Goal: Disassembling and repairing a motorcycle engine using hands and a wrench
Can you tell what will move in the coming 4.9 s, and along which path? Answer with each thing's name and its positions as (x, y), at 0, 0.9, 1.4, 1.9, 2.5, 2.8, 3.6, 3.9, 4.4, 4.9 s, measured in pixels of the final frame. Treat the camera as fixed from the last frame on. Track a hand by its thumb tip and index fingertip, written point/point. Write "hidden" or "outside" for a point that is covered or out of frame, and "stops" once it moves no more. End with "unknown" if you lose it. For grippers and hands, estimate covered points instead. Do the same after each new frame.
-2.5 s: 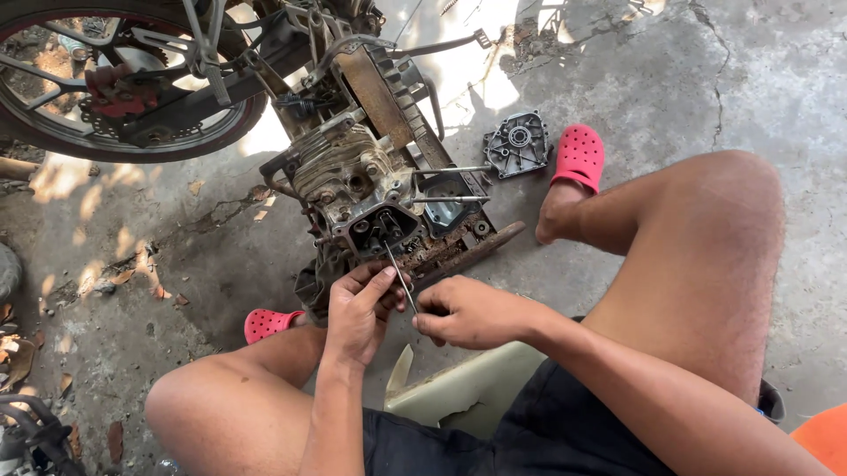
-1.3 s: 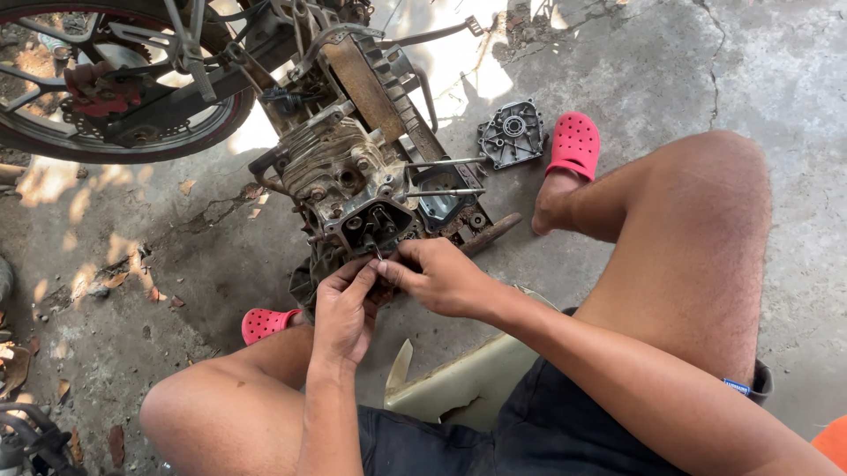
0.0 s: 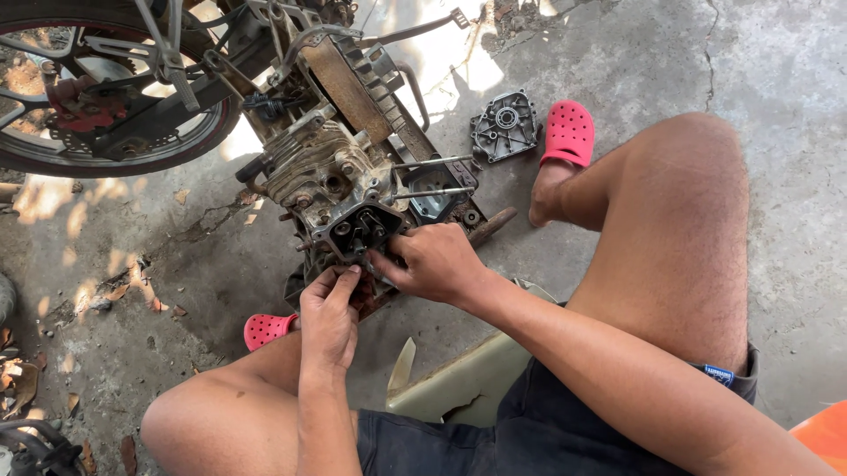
left hand: (357, 266)/(359, 277) (359, 266)/(347, 240) (359, 267)/(348, 242) (359, 269)/(349, 245) (357, 267)/(349, 245) (355, 268)/(347, 243) (362, 257)/(340, 236) (361, 264)/(341, 226) stops
right hand: (373, 258)/(408, 264) (387, 289)/(365, 248) (385, 281)/(360, 246) (392, 280)/(363, 241) (388, 277)/(365, 238) (376, 255)/(378, 245) (371, 252)/(377, 251) (368, 255)/(378, 254) (366, 257)/(369, 243) (359, 262)/(361, 243)

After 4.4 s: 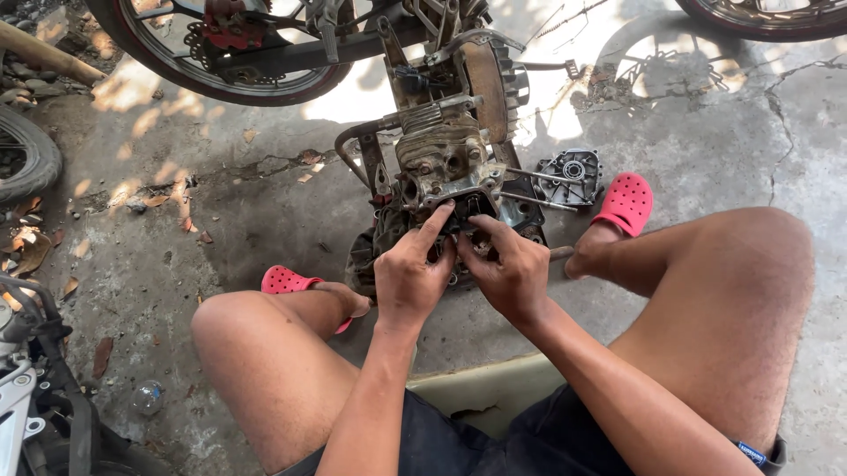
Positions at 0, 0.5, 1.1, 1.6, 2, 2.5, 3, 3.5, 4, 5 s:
right hand: (460, 231)/(472, 219) (451, 234)/(465, 217) (447, 236)/(461, 223) (451, 232)/(462, 224) (451, 232)/(463, 232) (454, 230)/(450, 226) (450, 232)/(459, 215) (450, 230)/(467, 233) (455, 228)/(451, 223) (449, 229)/(455, 219)

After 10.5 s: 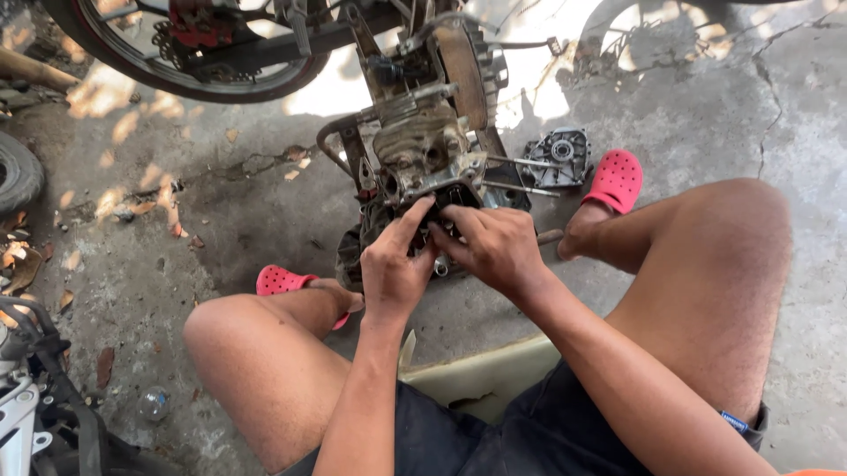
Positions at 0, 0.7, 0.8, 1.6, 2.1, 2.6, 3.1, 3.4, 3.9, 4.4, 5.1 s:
left hand: (437, 227)/(433, 197) (437, 229)/(435, 202) (433, 229)/(433, 201) (428, 226)/(434, 198) (434, 228)/(435, 197) (433, 240)/(436, 209) (433, 231)/(437, 201) (443, 231)/(440, 196) (458, 225)/(455, 192) (453, 220)/(458, 191) (453, 218)/(461, 191)
right hand: (436, 227)/(445, 213) (438, 229)/(443, 218) (437, 227)/(449, 219) (431, 224)/(447, 211) (434, 229)/(436, 209) (437, 237)/(442, 223) (436, 230)/(447, 229) (469, 221)/(473, 205) (459, 219)/(468, 208) (455, 214)/(471, 208) (457, 215)/(479, 215)

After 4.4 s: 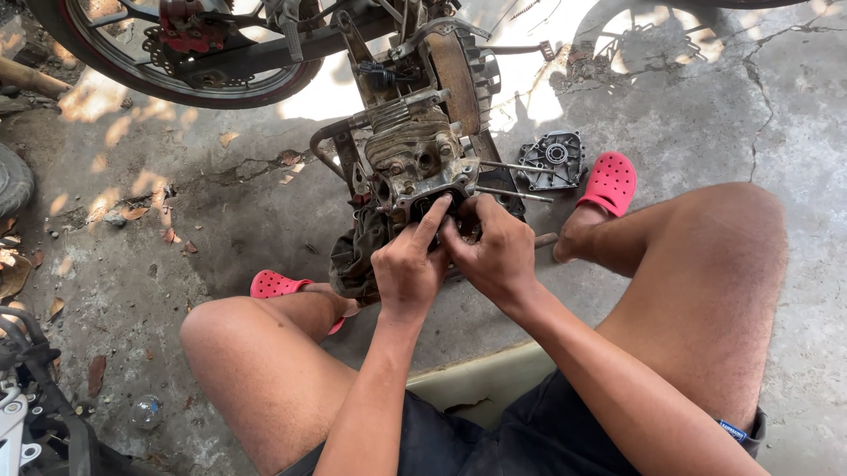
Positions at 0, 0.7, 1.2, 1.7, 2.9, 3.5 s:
dirty olive-grey rag: (352, 263) (352, 263) (352, 263) (369, 247) (429, 333) (436, 226)
left hand: (445, 224)/(450, 196) (446, 223)/(453, 196) (436, 247)/(441, 225) (345, 244)/(342, 248) (472, 380)/(435, 309) (468, 302)/(456, 273)
right hand: (447, 219)/(463, 213) (450, 220)/(472, 220) (441, 235)/(468, 231) (447, 294)/(457, 296) (479, 353)/(448, 341) (414, 252)/(417, 239)

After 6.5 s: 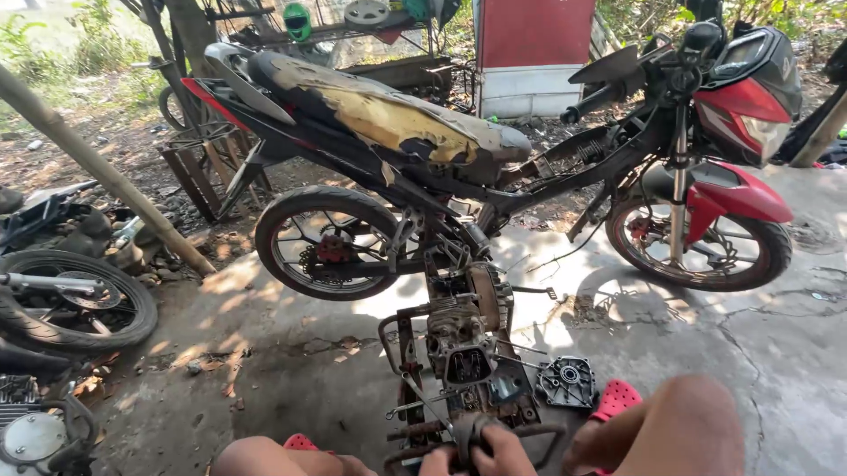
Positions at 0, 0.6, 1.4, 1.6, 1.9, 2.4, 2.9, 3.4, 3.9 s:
dirty olive-grey rag: (471, 434) (469, 407) (459, 413) (454, 427) (488, 436) (474, 421) (468, 387) (472, 397) (469, 378)
left hand: (461, 470)/(464, 449) (474, 456)/(456, 422) (419, 419)/(438, 399) (427, 434)/(437, 411) (431, 437)/(441, 409) (451, 421)/(455, 418) (454, 421)/(461, 409) (456, 429)/(463, 414) (457, 429)/(462, 416)
right hand: (478, 444)/(472, 423) (472, 398)/(471, 386) (518, 379)/(506, 385) (493, 405)/(485, 414) (517, 438)/(513, 444) (488, 391)/(477, 397) (460, 411)/(460, 404) (465, 416)/(465, 402) (454, 401)/(454, 389)

